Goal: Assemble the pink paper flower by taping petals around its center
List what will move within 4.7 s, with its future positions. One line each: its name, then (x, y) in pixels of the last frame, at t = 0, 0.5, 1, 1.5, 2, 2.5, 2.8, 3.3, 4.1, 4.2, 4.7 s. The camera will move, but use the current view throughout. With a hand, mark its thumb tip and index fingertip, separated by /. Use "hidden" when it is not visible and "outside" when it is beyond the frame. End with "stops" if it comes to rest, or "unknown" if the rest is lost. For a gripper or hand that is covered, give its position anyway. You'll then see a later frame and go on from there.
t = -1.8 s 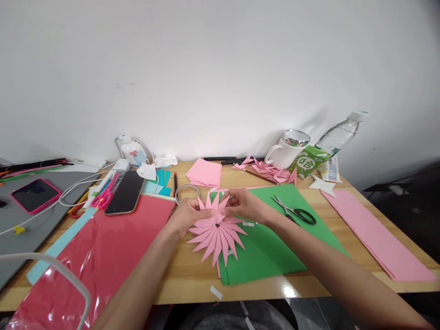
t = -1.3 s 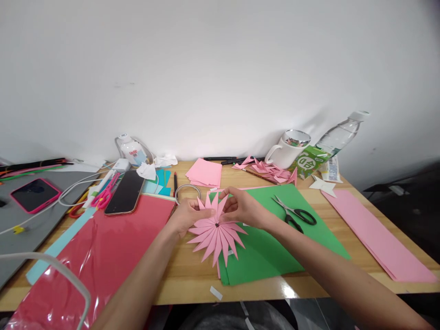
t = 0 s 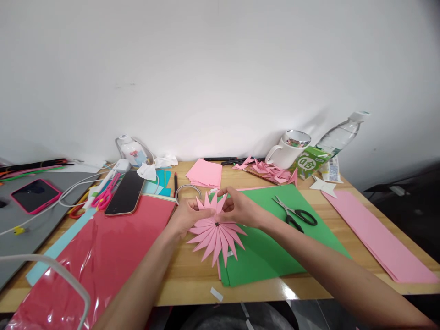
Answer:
pink paper flower: (217, 226) (216, 227) (218, 221) (232, 215) (229, 226) (226, 245) (226, 249) (228, 203) (229, 173) (233, 176) (230, 180)
left hand: (219, 212)/(209, 216) (219, 212)/(206, 219) (217, 207)/(210, 210) (215, 207)/(219, 200) (223, 210)/(223, 209) (228, 224)/(227, 224) (229, 224)/(228, 226) (207, 191)/(206, 186) (214, 167)/(210, 167) (215, 165)/(213, 165) (215, 162)/(216, 164)
right hand: (216, 221)/(218, 199) (214, 224)/(221, 217) (230, 213)/(227, 198) (239, 205)/(236, 197) (238, 207)/(230, 196) (232, 219)/(226, 216) (234, 224)/(229, 224) (245, 188)/(242, 189) (248, 175)/(243, 179) (245, 175)/(240, 178) (239, 177)/(237, 190)

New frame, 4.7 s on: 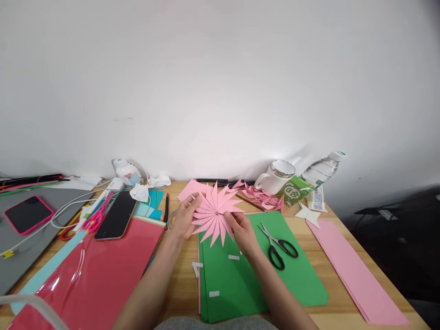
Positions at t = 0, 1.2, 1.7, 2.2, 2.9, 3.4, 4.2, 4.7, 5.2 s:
pink paper flower: (217, 214) (216, 214) (214, 218) (215, 219) (215, 222) (215, 225) (219, 230) (221, 235) (219, 231)
left hand: (204, 197)/(205, 197) (203, 200)/(201, 199) (202, 204)/(199, 204) unknown
right hand: (226, 212)/(224, 222) (227, 218)/(226, 216) (224, 224)/(226, 215) (223, 226)/(228, 215) (221, 229)/(225, 221) (224, 228)/(223, 227) (227, 228)/(222, 229) (226, 233)/(226, 236) (227, 229)/(226, 227)

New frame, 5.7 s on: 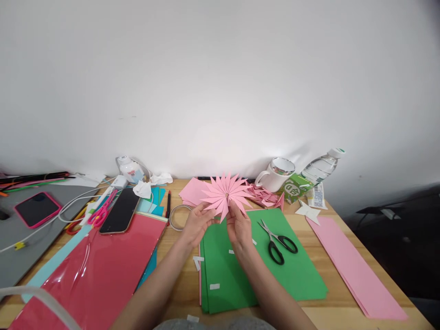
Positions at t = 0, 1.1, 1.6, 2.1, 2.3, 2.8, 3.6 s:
pink paper flower: (226, 196) (217, 182) (217, 182) (217, 182) (218, 184) (217, 201) (224, 225)
left hand: (216, 211)/(214, 206) (212, 182)/(211, 189) (213, 182)/(211, 188) (213, 182)/(211, 189) (213, 185)/(214, 193) (209, 207)/(210, 205) (204, 244)/(207, 243)
right hand: (232, 203)/(233, 201) (222, 186)/(223, 185) (223, 186)/(225, 185) (222, 186)/(225, 184) (223, 189)/(225, 187) (225, 208)/(227, 202) (230, 208)/(227, 208)

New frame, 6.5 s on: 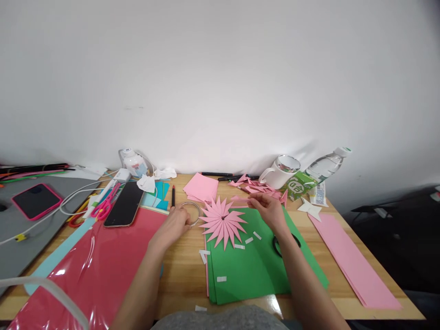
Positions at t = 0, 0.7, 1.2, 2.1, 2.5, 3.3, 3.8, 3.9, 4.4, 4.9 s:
black-handled scissors: (283, 242) (283, 242) (283, 242) (283, 242) (283, 242) (273, 245) (227, 261) (227, 260) (232, 261) (233, 268)
thin white tape roll: hidden (200, 197) (201, 207) (208, 222) (204, 215) (218, 210) (224, 221) (225, 222) (230, 226) (230, 226)
white tape backing scrap: (239, 246) (239, 246) (232, 254) (234, 257) hidden hidden hidden hidden hidden hidden
right hand: (253, 198)/(251, 195) (282, 236)/(274, 229) (240, 266)/(231, 260) (241, 286)/(237, 277) (244, 317)/(241, 314) (275, 258)/(265, 228) (232, 267)/(217, 259) (232, 265)/(216, 258) (237, 270)/(220, 264) (227, 297)/(224, 264)

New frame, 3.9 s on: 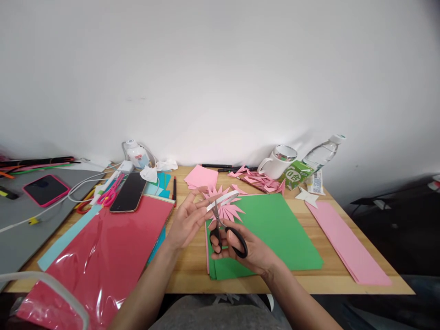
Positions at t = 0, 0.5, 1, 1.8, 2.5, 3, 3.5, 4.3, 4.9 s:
black-handled scissors: (223, 232) (229, 234) (230, 239) (255, 201) (238, 227) (232, 232) (232, 235) (263, 217) (276, 216)
thin white tape roll: (222, 199) (227, 203) (228, 203) (237, 210) (229, 193) (232, 199) (227, 204) (189, 208) (195, 201)
small white tape piece: hidden hidden hidden (233, 235) (214, 214) (210, 218) (220, 228) hidden hidden
left hand: (209, 207)/(208, 190) (214, 212)/(216, 195) (215, 216)/(214, 205) (229, 235)/(237, 212) (212, 216)/(210, 205) (209, 219)/(207, 213) (215, 228)/(210, 224) (196, 224)/(194, 218) (204, 195)/(226, 205)
right hand: (228, 234)/(214, 232) (232, 239)/(218, 239) (223, 262)/(222, 238) (242, 199)/(247, 196) (236, 240)/(229, 234) (229, 238)/(220, 239) (236, 233)/(221, 239) (257, 224)/(256, 207) (227, 213)/(226, 209)

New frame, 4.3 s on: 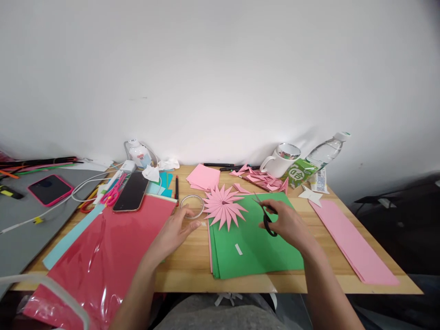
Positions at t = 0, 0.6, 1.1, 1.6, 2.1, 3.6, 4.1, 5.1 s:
black-handled scissors: (266, 215) (280, 214) stops
thin white tape roll: (192, 206) (198, 199) (198, 199) (198, 199) (198, 199) (198, 199) (198, 199) hidden
small white tape piece: hidden hidden hidden hidden hidden (240, 168) (230, 165) (224, 198)
small white tape piece: hidden hidden (200, 187) (205, 183) hidden (204, 178) (198, 182) (201, 183)
left hand: (199, 223)/(196, 217) (206, 193)/(229, 204) (202, 187)/(201, 191) (207, 185)/(202, 183) (206, 184)/(201, 183) (222, 205)/(201, 178) (216, 199)/(195, 181) (218, 202)/(198, 182)
right hand: (260, 223)/(259, 206) (230, 212)/(229, 207) (243, 194)/(243, 190) (234, 194)/(244, 179) (232, 197)/(242, 178) (235, 195)/(238, 167) (231, 176)/(232, 170) (231, 194)/(230, 199)

